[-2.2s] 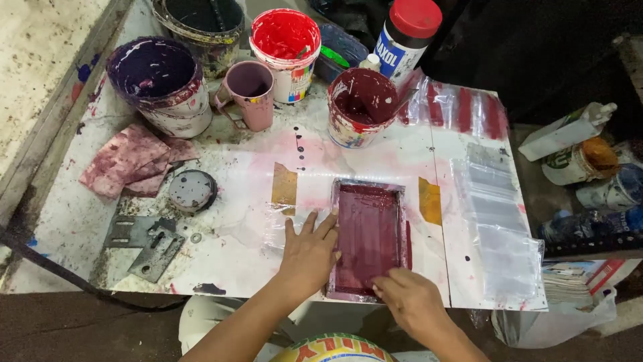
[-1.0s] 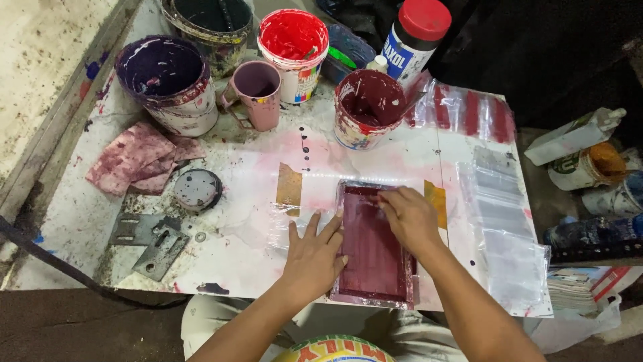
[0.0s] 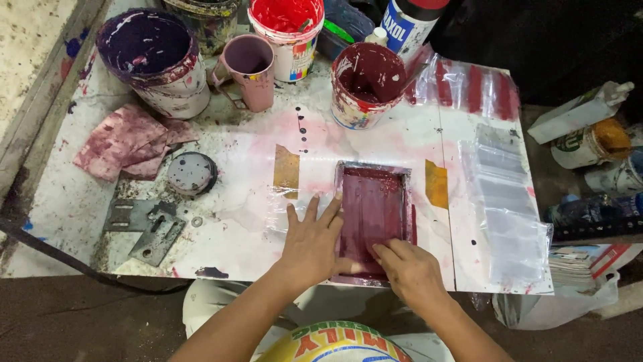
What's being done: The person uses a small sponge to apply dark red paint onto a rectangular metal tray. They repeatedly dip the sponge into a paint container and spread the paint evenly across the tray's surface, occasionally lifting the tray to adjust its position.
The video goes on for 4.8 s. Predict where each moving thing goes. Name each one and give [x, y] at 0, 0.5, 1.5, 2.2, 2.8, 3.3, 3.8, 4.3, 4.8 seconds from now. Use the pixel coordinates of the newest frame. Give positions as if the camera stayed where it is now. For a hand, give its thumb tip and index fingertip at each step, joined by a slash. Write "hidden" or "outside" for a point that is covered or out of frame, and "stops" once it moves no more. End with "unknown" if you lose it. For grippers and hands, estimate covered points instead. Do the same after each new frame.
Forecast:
small orange sponge: hidden hidden [360, 179] [369, 180] [378, 182] [379, 218] [380, 258] [378, 182] [386, 179]
left hand: [364, 268]/[340, 222] [352, 284]/[342, 217] stops
right hand: [384, 254]/[376, 246] [380, 270]/[375, 266] [366, 179]/[363, 176] [384, 264]/[382, 258] [381, 179]/[377, 176] [380, 266]/[377, 266] [384, 251]/[379, 253] [378, 183]/[378, 179] [390, 178]/[392, 174]

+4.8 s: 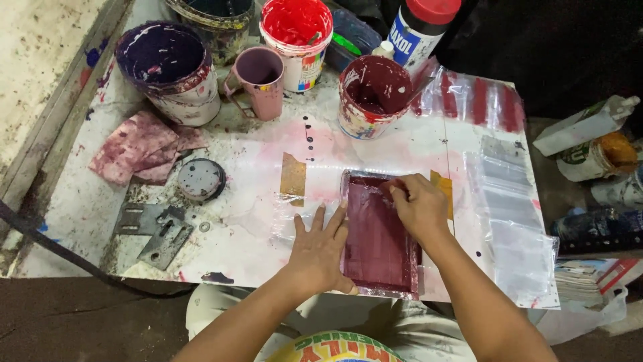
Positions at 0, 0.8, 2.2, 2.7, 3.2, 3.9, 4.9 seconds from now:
small orange sponge: [391, 189] [390, 198] [380, 273] [372, 274] [392, 196] [393, 194] [385, 190]
right hand: [394, 188]/[397, 185] [387, 197]/[398, 195] [385, 266]/[382, 267] [373, 265]/[371, 269] [396, 190]/[401, 188] [391, 196]/[397, 191] [386, 192]/[387, 192]

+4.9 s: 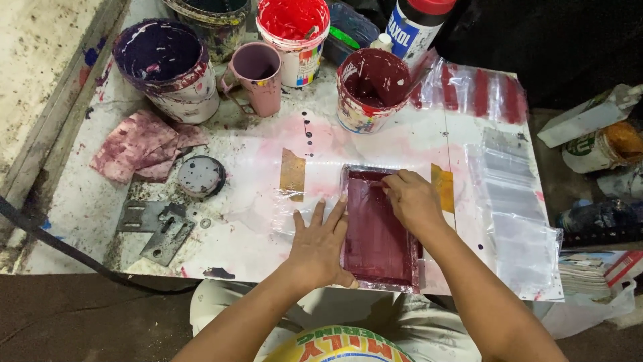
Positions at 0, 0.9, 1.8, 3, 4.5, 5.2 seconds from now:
small orange sponge: [385, 184] hidden hidden [388, 284] stops
left hand: [353, 285]/[345, 218] [357, 288]/[345, 220] [353, 284]/[345, 217] [349, 253]/[330, 213] [299, 217]/[298, 185] [317, 219]/[310, 187]
right hand: [387, 185]/[388, 186] [388, 268]/[387, 263] [388, 241]/[391, 246] [449, 308]/[446, 290] [476, 239]/[465, 196] [463, 237]/[455, 195]

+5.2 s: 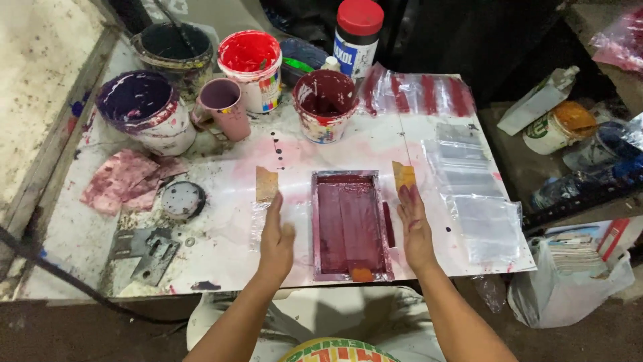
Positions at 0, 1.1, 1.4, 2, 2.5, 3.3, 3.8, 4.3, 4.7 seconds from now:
rectangular metal tray coated in dark red paint: [350, 225] [350, 225] [350, 225] [351, 224] [349, 218] [304, 225] stops
left hand: [289, 224]/[280, 197] [324, 227]/[309, 226] [324, 227]/[309, 225] [317, 227]/[309, 228] [315, 228]/[308, 230] [269, 231]/[264, 233] [269, 234]/[265, 244] stops
right hand: [423, 221]/[415, 187] [447, 218]/[437, 185] [433, 213]/[421, 179] [424, 212]/[417, 181] [422, 211]/[417, 181] [418, 229]/[423, 189] [355, 292]/[350, 272] [346, 293]/[350, 275] [349, 285]/[350, 274]

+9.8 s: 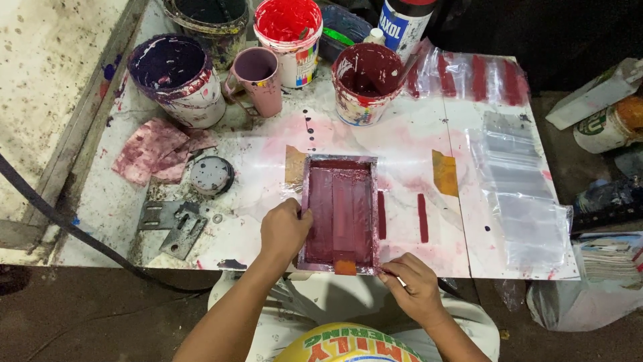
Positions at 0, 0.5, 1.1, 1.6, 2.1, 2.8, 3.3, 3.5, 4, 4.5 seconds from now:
left hand: [305, 213]/[297, 223] [307, 213]/[297, 223] [311, 211]/[298, 208] [292, 211]/[283, 201] [279, 217]/[273, 201] [281, 218]/[276, 201] [282, 219]/[273, 201] [284, 220]/[272, 200] [289, 223]/[285, 202] [307, 232]/[309, 212]
right hand: [382, 273]/[381, 267] [380, 270]/[381, 269] [383, 267]/[383, 253] [414, 260]/[399, 248] [310, 357]/[296, 346] [464, 246]/[467, 233] [460, 245]/[465, 234] [458, 245]/[463, 233] [392, 279]/[392, 261] [349, 267]/[348, 255]

